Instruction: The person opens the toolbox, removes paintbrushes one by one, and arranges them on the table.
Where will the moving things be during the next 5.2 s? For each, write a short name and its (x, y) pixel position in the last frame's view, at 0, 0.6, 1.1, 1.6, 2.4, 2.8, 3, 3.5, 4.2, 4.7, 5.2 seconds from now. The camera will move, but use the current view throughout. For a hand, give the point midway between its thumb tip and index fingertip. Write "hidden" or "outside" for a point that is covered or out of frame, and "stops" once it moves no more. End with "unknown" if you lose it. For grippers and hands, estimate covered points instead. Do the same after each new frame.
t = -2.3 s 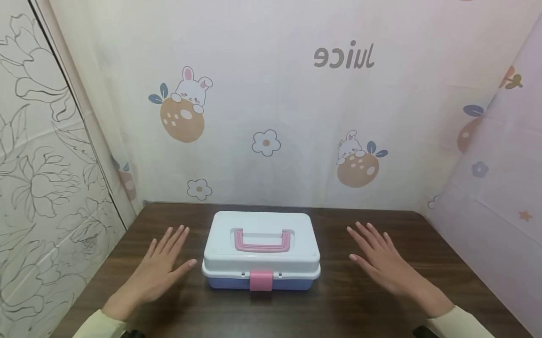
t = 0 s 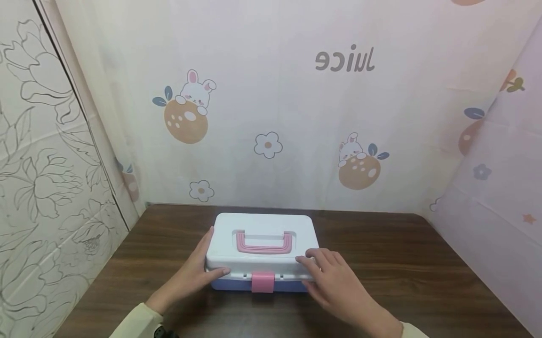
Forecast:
right hand: (309, 271) (290, 281) (280, 291) (271, 289) (268, 283) (268, 280) (267, 281) (267, 282) (267, 289) stops

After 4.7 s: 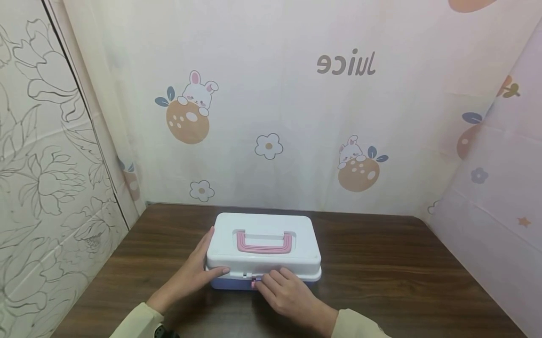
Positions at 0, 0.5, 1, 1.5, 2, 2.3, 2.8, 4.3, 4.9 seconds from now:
right hand: (266, 288) (268, 290) (273, 293) (283, 288) (295, 278) (301, 271) (308, 259) (313, 250) (313, 249)

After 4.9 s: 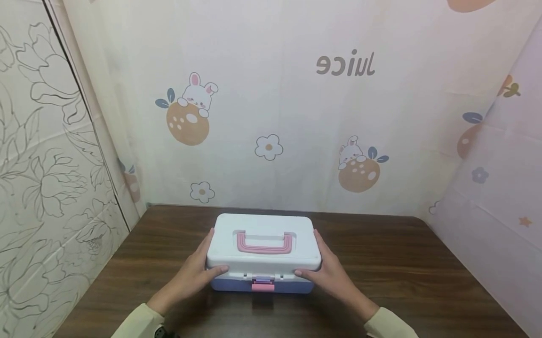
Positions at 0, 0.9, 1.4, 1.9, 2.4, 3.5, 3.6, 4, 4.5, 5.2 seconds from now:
white and purple toolbox with pink handle: (264, 253) (264, 252) (264, 252) (264, 251) (265, 251) (266, 248) (266, 247) (265, 246) (265, 243) (266, 241)
left hand: (228, 248) (228, 238) (227, 229) (227, 236) (226, 232) (224, 211) (224, 209) (226, 201) (228, 192) (228, 188)
right hand: (314, 250) (315, 243) (315, 235) (316, 228) (318, 229) (324, 217) (324, 215) (325, 208) (324, 198) (325, 192)

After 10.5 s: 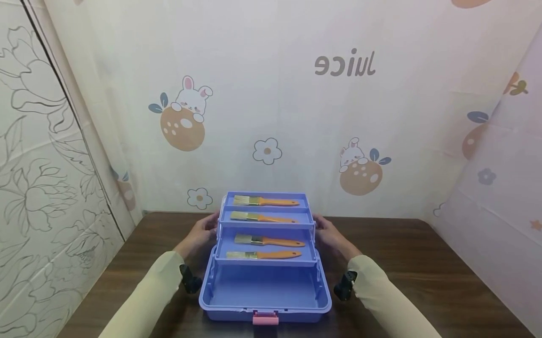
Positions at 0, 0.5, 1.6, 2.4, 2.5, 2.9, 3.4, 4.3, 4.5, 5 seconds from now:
left hand: (228, 221) (229, 225) (228, 227) (228, 231) stops
right hand: (318, 224) (317, 229) (318, 230) (324, 229) (325, 228) (328, 221) (316, 221) (285, 229) (276, 236) (265, 250)

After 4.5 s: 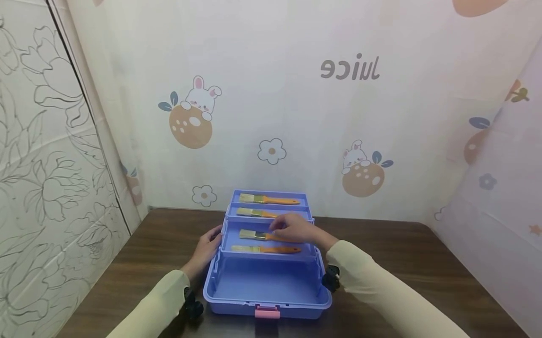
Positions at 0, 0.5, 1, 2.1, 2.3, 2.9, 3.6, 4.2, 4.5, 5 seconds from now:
paintbrush with orange handle: (266, 250) (266, 250) (264, 249) (266, 249) (265, 249) (269, 246) (280, 240) (296, 238) (303, 238) (318, 240)
right hand: (279, 234) (267, 247) (266, 250) (266, 251) (267, 251) (269, 246) (281, 240) (297, 236) (305, 237) (319, 237)

